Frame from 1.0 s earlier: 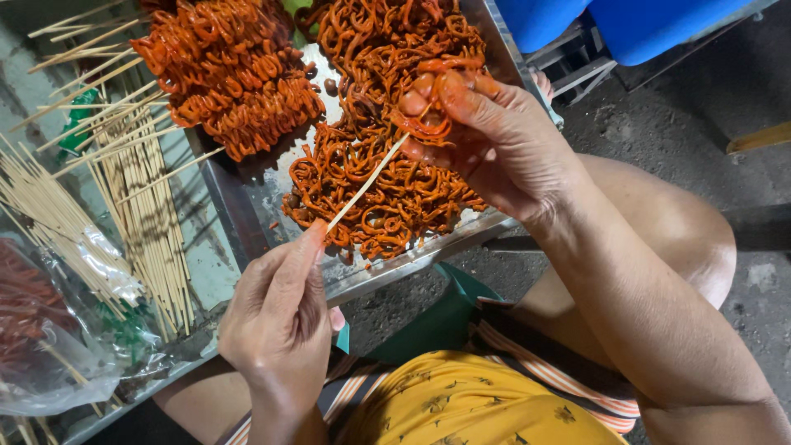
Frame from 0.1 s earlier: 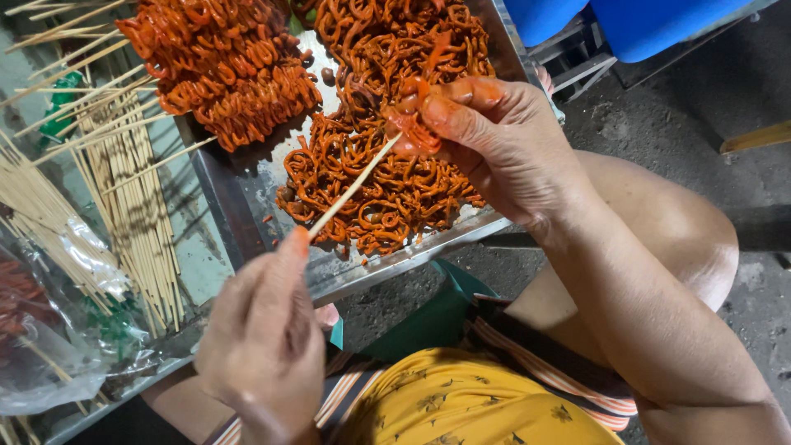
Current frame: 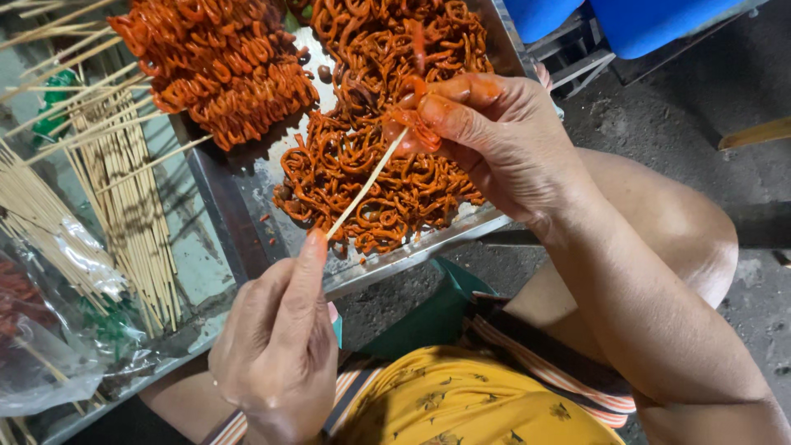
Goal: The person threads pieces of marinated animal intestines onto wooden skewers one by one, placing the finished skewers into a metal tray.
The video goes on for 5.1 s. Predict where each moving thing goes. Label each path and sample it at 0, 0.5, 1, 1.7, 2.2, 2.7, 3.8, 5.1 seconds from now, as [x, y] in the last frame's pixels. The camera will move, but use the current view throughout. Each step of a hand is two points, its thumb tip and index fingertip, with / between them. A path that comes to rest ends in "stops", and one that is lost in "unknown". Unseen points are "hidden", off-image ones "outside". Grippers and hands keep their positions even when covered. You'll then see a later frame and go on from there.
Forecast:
thin wooden skewer: [368, 183] [365, 183] [361, 189] [353, 178] [360, 182] [360, 177] [353, 180] [364, 182]
left hand: [319, 291]/[311, 243] [303, 266]/[304, 229] [305, 255]/[296, 230] [300, 253]/[289, 228] [307, 251]/[297, 226] [303, 247]/[294, 221] [302, 247]/[291, 225] [321, 257]/[311, 226]
right hand: [440, 110]/[429, 97] [454, 72]/[421, 65] [452, 98]/[435, 78] [464, 102]/[460, 89] [459, 98]/[455, 67] [461, 91]/[464, 72] [449, 113]/[447, 84] [435, 113]/[434, 91]

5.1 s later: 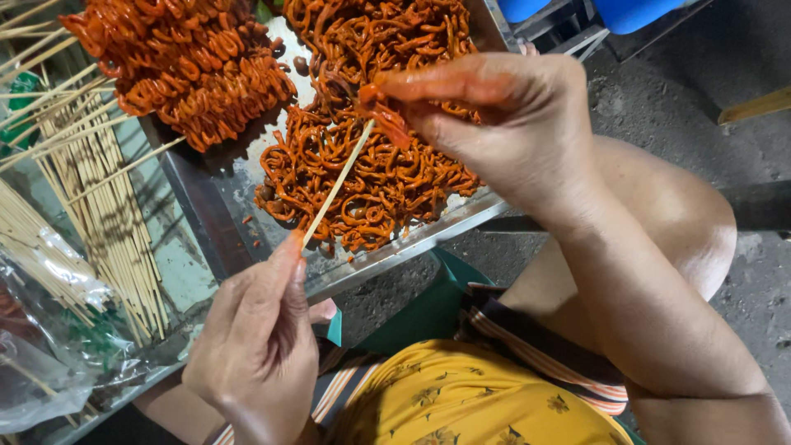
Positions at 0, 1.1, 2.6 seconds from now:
thin wooden skewer: [339, 183] [338, 179] [364, 177]
left hand: [300, 262]/[286, 231] [299, 257]/[284, 231] [329, 235]/[317, 217]

